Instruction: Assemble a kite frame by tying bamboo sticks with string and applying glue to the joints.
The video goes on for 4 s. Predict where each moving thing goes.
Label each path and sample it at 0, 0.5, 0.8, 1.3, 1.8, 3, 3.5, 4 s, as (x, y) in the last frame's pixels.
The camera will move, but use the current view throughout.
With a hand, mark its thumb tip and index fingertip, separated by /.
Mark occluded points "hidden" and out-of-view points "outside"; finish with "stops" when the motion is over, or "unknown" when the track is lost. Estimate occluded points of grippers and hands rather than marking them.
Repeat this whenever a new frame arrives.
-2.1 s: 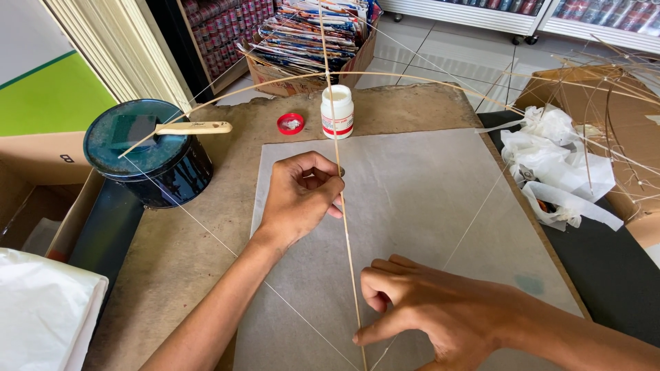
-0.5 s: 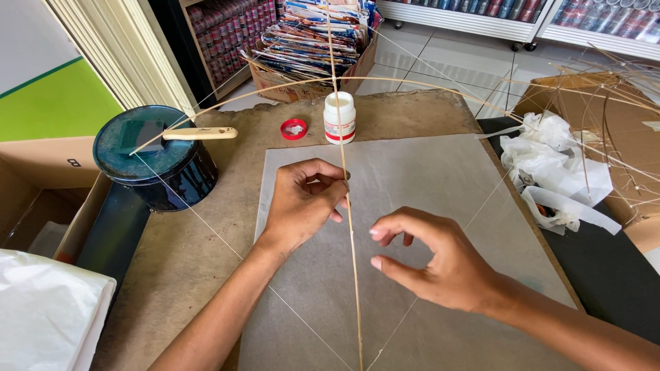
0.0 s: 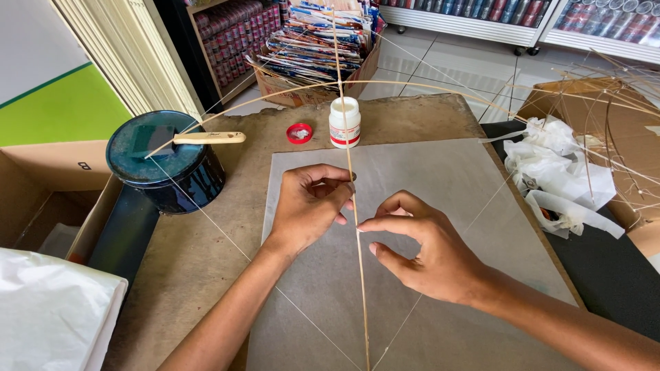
bamboo kite frame with string: (352, 183) (352, 184) (353, 185) (355, 183) (356, 184) (361, 194) (366, 183) (368, 174)
left hand: (349, 190)/(357, 178) (351, 187)/(357, 186) (351, 186)/(358, 182) (353, 186)/(358, 178) (355, 189)/(360, 180) (350, 191)/(355, 175) (362, 214)/(359, 205) (371, 219)/(374, 227)
right hand: (378, 243)/(356, 228) (379, 257)/(378, 244) (369, 260)/(375, 223) (361, 260)/(373, 220) (367, 229)/(383, 190) (378, 232)/(381, 191) (389, 219)/(386, 181) (393, 218)/(389, 181)

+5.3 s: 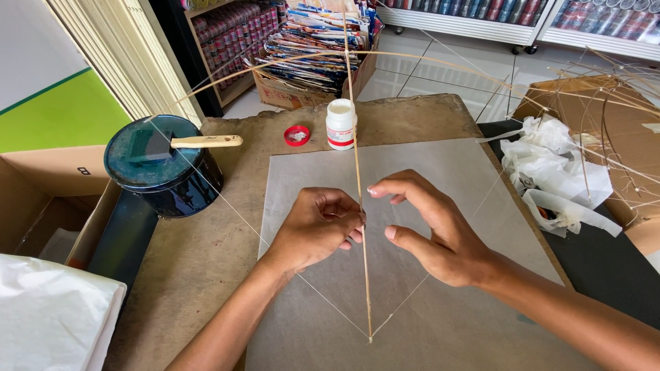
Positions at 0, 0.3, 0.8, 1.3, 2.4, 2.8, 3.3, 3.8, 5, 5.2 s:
bamboo kite frame with string: (357, 160) (349, 152) (342, 150) (342, 148) (332, 135) (340, 136) stops
left hand: (360, 216)/(363, 224) (356, 210)/(358, 215) (351, 204)/(352, 211) (353, 200)/(354, 210) (350, 186)/(352, 198) (357, 229)/(356, 187) (356, 228)/(354, 184) stops
right hand: (390, 230)/(371, 194) (391, 252)/(368, 227) (378, 292)/(359, 268) (368, 320)/(357, 277) (365, 307)/(363, 270) (365, 299)/(365, 270) (367, 294)/(367, 274) (365, 300)/(363, 265) (366, 312)/(359, 286) (369, 319)/(359, 296)

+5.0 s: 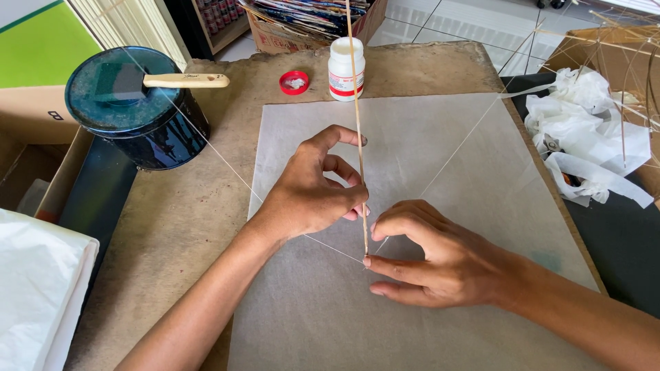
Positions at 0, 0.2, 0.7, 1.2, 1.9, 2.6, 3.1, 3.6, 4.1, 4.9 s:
bamboo kite frame with string: (354, 80) (353, 80) (354, 81) (356, 82) (347, 78) (345, 67) (335, 48) (340, 21) (343, 35) (346, 47)
left hand: (362, 196)/(367, 149) (361, 197)/(366, 149) (360, 200)/(366, 151) (362, 202)/(369, 151) (358, 197)/(364, 151) (352, 190)/(361, 135) (345, 160)/(353, 105) (347, 136)/(357, 83) (347, 143)/(358, 90) (355, 148)/(361, 99)
right hand: (374, 286)/(367, 259) (377, 294)/(367, 269) (381, 302)/(367, 276) (383, 297)/(378, 271) (384, 270)/(367, 249) (385, 270)/(358, 246) (381, 257)/(353, 220) (381, 230)/(353, 194) (384, 237)/(357, 205) (387, 231)/(359, 203)

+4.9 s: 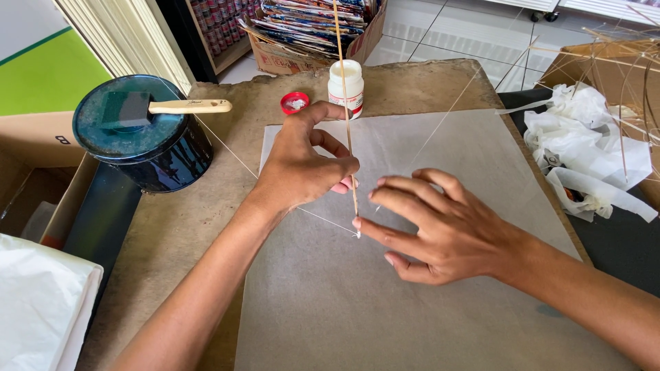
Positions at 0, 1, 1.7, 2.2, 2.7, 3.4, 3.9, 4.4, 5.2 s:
bamboo kite frame with string: (342, 72) (348, 73) (362, 103) (374, 139) (379, 148) (390, 195) (382, 217) (376, 220) (376, 225)
left hand: (353, 168)/(358, 120) (354, 171)/(363, 123) (364, 223)/(370, 166) (366, 281)/(377, 223) (368, 287)/(376, 219) (350, 118)/(356, 83) (343, 136)/(357, 131) (341, 135)/(363, 134) (341, 147)/(352, 145)
right hand: (387, 249)/(358, 222) (396, 266)/(369, 240) (399, 208)/(391, 171) (433, 74)/(436, 20) (428, 24)/outside (422, 88)/(426, 61) (419, 135)/(414, 108) (438, 139)/(427, 107) (431, 143)/(420, 113)

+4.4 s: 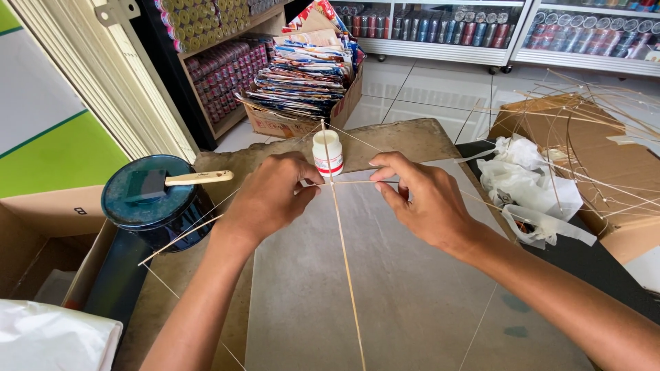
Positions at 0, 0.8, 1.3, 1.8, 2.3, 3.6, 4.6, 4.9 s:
bamboo kite frame with string: (344, 256) (345, 260) (340, 264) (331, 255) (330, 255) (332, 257) (341, 260) (350, 258)
left hand: (311, 190)/(328, 187) (313, 199)/(322, 196) (307, 203)/(315, 201) (297, 194)/(306, 196) (296, 197)/(307, 195) (299, 194)/(309, 193) (309, 208)/(306, 187) (430, 200)/(438, 189)
right hand: (386, 187)/(372, 165) (383, 190)/(370, 168) (386, 156)/(377, 134) (338, 163)/(333, 145) (332, 160)/(330, 149) (364, 154)/(355, 135) (487, 201)/(486, 184) (490, 204)/(488, 180)

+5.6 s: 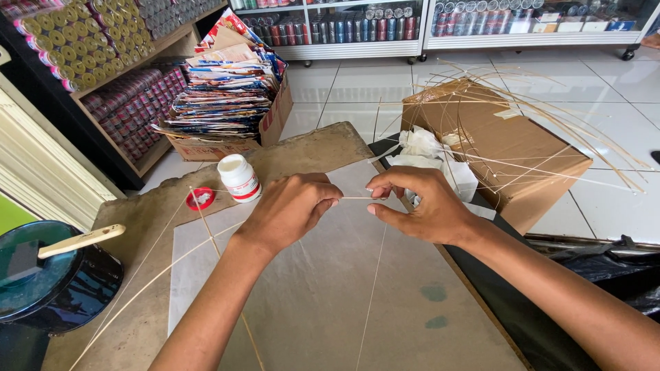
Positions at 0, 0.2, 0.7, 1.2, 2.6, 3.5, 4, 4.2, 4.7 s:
bamboo kite frame with string: (237, 299) (234, 300) (229, 303) (227, 305) (219, 301) (218, 301) (213, 304) stops
left hand: (328, 198)/(329, 210) (326, 199)/(328, 210) (318, 201)/(321, 213) (319, 203)/(322, 212) (316, 201)/(316, 215) (318, 201)/(318, 215) (310, 201)/(309, 216) stops
right hand: (376, 206)/(366, 189) (376, 207)/(366, 197) (379, 204)/(364, 197) (381, 207)/(369, 203) (379, 219)/(357, 200) (377, 221)/(353, 203) (387, 210)/(373, 206) (382, 214)/(359, 199) (383, 212)/(361, 205)

